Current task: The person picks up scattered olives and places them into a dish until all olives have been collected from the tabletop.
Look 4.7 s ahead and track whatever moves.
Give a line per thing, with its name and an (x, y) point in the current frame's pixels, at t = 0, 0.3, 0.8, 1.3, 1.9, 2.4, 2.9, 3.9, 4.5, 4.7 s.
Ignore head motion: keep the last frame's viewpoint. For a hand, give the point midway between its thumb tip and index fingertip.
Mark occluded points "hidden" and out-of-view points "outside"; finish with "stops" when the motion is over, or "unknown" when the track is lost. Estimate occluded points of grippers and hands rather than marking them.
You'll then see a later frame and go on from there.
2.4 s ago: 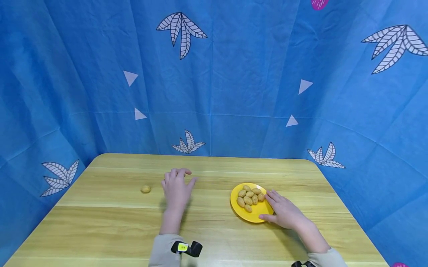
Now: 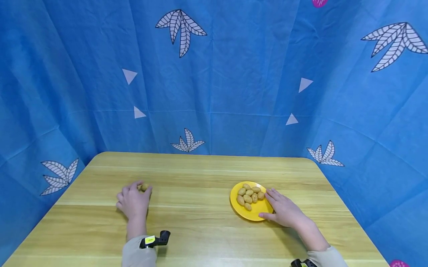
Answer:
yellow-green olive: (144, 188) (145, 187) (145, 187) (145, 184) (155, 174) (171, 170) (194, 172) (241, 190) (246, 196) (248, 198)
left hand: (149, 184) (148, 186) (148, 187) (148, 185) (158, 175) (175, 171) (197, 172) (239, 188) (248, 194) (249, 196)

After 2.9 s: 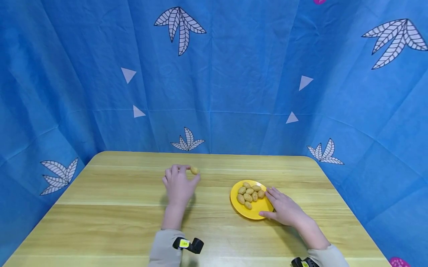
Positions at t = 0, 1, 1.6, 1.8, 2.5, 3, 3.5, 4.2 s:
yellow-green olive: (194, 171) (241, 189) (246, 195) (248, 197) (254, 200) (256, 204) stops
left hand: (197, 171) (240, 187) (248, 193) (249, 195) (255, 199) (256, 202) (257, 203) (253, 197)

